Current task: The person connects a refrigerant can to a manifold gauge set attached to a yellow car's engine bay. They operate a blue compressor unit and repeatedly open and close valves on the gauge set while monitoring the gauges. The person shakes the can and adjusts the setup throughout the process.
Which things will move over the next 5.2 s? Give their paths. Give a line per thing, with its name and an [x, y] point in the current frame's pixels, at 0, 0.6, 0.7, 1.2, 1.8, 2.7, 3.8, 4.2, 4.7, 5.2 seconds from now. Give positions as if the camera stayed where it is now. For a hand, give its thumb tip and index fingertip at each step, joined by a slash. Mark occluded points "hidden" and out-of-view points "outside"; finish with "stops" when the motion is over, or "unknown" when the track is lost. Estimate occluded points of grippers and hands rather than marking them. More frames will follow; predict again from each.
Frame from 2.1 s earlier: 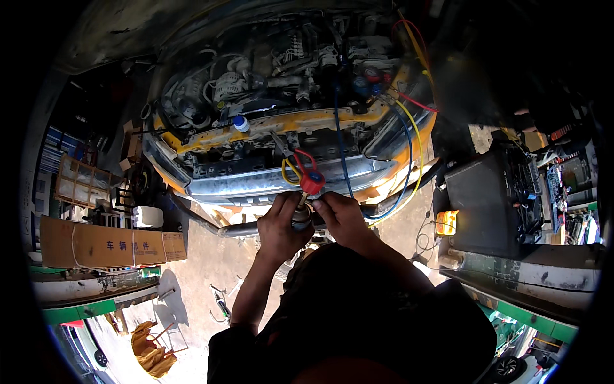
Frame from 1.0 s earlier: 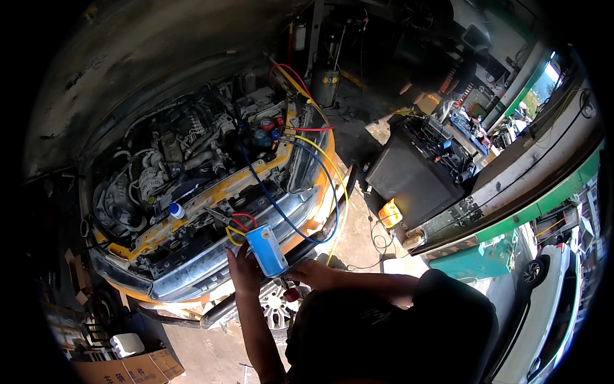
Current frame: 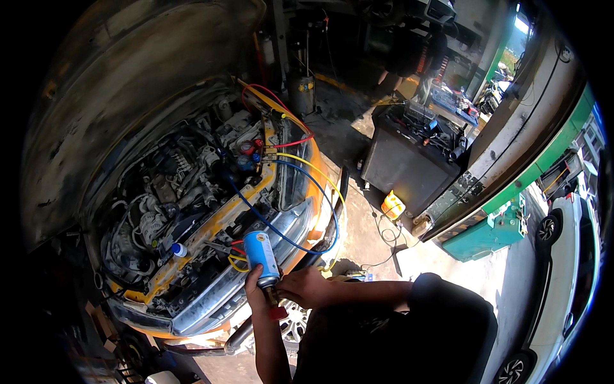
blue refrigerant can: [261, 256] [263, 273] [255, 263] [238, 247] [265, 261] [309, 271] [311, 290] [269, 286] [240, 266] [235, 272]
can tap valve with red knob: [277, 312] [280, 324] [277, 313] [273, 304] [279, 313] hidden hidden hidden [246, 296] [212, 324]
yellow charging hose: [343, 206] [332, 210] [332, 208] [340, 211] [342, 207] [346, 210] [341, 204] [336, 204] [330, 207] [345, 212]
left hand: [258, 267]/[268, 260] [270, 292]/[249, 264] [263, 281]/[249, 258] [252, 269]/[240, 252] [285, 292]/[248, 250] [288, 281]/[283, 256] [314, 292]/[296, 267] [289, 301]/[269, 278] [233, 313]/[199, 294] [204, 314]/[202, 296]
right hand: [282, 296]/[281, 289] [282, 304]/[280, 301] [280, 298]/[278, 294] [271, 287]/[268, 277] [285, 300]/[281, 295] [292, 294]/[283, 284] [307, 295]/[300, 291] [288, 295]/[287, 294] [254, 294]/[253, 288] [251, 308]/[242, 295]

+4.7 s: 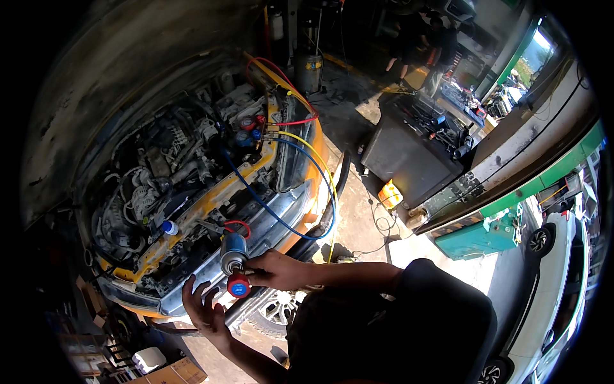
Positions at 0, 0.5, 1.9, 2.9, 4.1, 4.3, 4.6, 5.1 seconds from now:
blue refrigerant can: [233, 252] [228, 260] [236, 279] [271, 227] [284, 152] [283, 153] [283, 152] [274, 159]
can tap valve with red knob: [238, 285] [202, 310] [201, 311] [229, 241] [255, 156] [254, 158] [252, 156] [246, 163]
yellow charging hose: [334, 197] [347, 202] [330, 205] [317, 174] [312, 166] [310, 162] [306, 155] [304, 153]
left hand: [224, 303]/[189, 281] [193, 300]/[192, 280] [204, 296]/[207, 294] [244, 229]/[246, 231] [268, 148]/[259, 144] [266, 151]/[258, 146] [265, 149]/[259, 145] [259, 155]/[254, 151]
right hand: [247, 283]/[245, 277] [244, 303]/[235, 288] [260, 127]/[267, 126] [261, 130]/[268, 127] [264, 131]/[272, 128] [263, 131]/[271, 128] [263, 130]/[268, 125] [266, 121]/[273, 117]

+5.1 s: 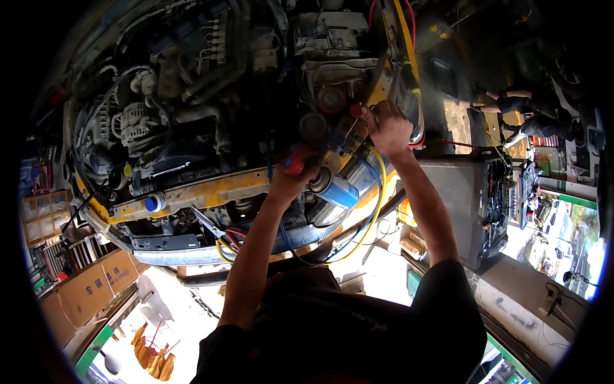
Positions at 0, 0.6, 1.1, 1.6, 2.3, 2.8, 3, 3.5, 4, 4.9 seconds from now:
blue refrigerant can: [335, 189] [273, 258] [226, 325] [187, 306] [184, 320] [181, 314] [188, 323] [166, 330] [191, 362] [208, 356]
can tap valve with red knob: [294, 165] [212, 242] [182, 328] [224, 346] hidden hidden hidden hidden hidden hidden
yellow charging hose: [375, 219] [375, 233] [341, 299] [344, 293] [368, 326] [370, 325] [374, 327] [371, 304] [381, 333] [385, 332]
left hand: [319, 168]/[316, 150] [236, 247]/[226, 237] [216, 335]/[188, 327] [186, 321]/[208, 309] [191, 322]/[207, 290] [182, 312]/[192, 275] [189, 329]/[198, 290] [200, 358]/[174, 309] [217, 381]/[204, 336] [222, 383]/[238, 350]
right hand: [360, 113]/[374, 111] [284, 272]/[282, 238] [250, 329]/[227, 326] [236, 338]/[216, 314] [248, 342]/[254, 336] [233, 347]/[245, 334] [237, 357]/[240, 341] [236, 328]/[237, 318] [258, 369]/[257, 358] [270, 370]/[266, 358]

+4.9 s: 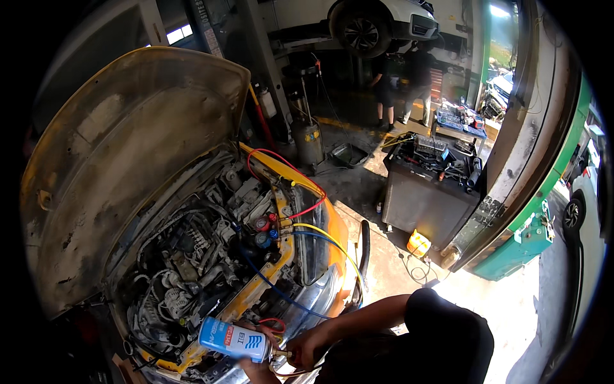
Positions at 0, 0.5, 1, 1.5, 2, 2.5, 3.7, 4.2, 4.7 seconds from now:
blue refrigerant can: [234, 341] [225, 361] [233, 359] [237, 316] [239, 314] [247, 330] [232, 323] [147, 318] [193, 331]
can tap valve with red knob: hidden [280, 343] [273, 330] hidden hidden hidden [294, 318] [230, 300] [245, 315]
yellow charging hose: [359, 274] [358, 279] [361, 277] [363, 270] [365, 267] [357, 276] [358, 264] [337, 328] [385, 255]
left hand: [246, 358]/[252, 329] [244, 358]/[231, 336] [261, 350]/[235, 328] [254, 330]/[253, 309] [254, 326]/[256, 305] [273, 337]/[261, 327] [245, 328]/[240, 307] [176, 345]/[152, 290] [195, 336]/[203, 315]
right hand: [312, 368]/[307, 365] [280, 351]/[279, 340] [280, 345]/[280, 333] [297, 341]/[297, 339] [293, 337]/[298, 336] [284, 328]/[287, 317] [286, 306]/[278, 316] [231, 308]/[216, 288] [239, 312]/[248, 310]

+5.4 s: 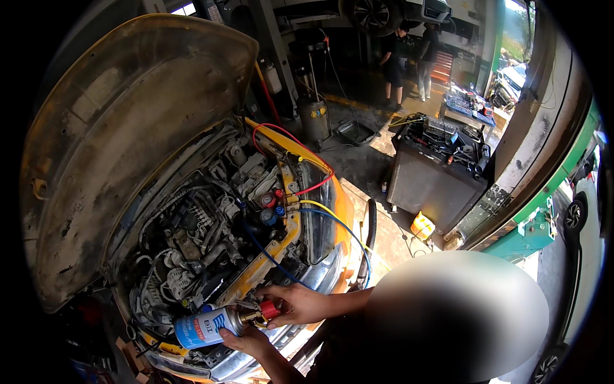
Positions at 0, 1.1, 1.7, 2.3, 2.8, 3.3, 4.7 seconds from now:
blue refrigerant can: [207, 327] [202, 327] [200, 331] [196, 341] [195, 337] [196, 336] [196, 355]
can tap valve with red knob: [270, 309] [264, 316] [261, 319] [254, 326] [257, 323] [261, 323] [256, 372]
yellow charging hose: [369, 250] [390, 271] [392, 277] [389, 279] [388, 273] [389, 272] [312, 283]
left hand: [217, 330]/[218, 312] [210, 331]/[213, 310] [204, 334]/[210, 315] [203, 343]/[208, 324] [202, 341]/[207, 321] [205, 341]/[210, 320] [198, 378]/[205, 342]
right hand: [270, 322]/[258, 299] [264, 326]/[251, 307] [259, 324]/[250, 320] [255, 335]/[252, 329] [258, 334]/[246, 314] [262, 318]/[254, 331] [290, 209]/[290, 213]

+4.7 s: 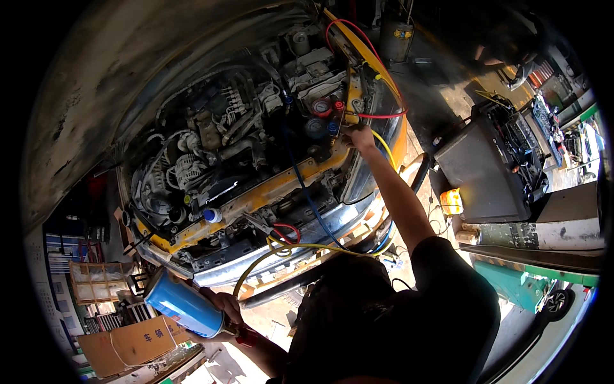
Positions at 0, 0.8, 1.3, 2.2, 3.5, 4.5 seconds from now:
blue refrigerant can: [184, 304] [235, 307] [236, 302] [236, 299] [232, 290] [245, 287]
can tap valve with red knob: [247, 337] [281, 341] [280, 339] [280, 337] [274, 330] [289, 323]
yellow charging hose: [345, 252] [346, 247] [345, 247] [345, 246] [349, 242] [351, 230]
left hand: [183, 332]/[197, 289] [228, 329]/[237, 297] [237, 330]/[238, 292] [233, 322]/[241, 289] [225, 310]/[235, 280] [243, 312]/[249, 281]
right hand: [344, 128]/[342, 131] [350, 121]/[350, 121] [351, 120]/[351, 122] [352, 120]/[352, 123] [379, 101]/[383, 99] [338, 114]/[346, 112]

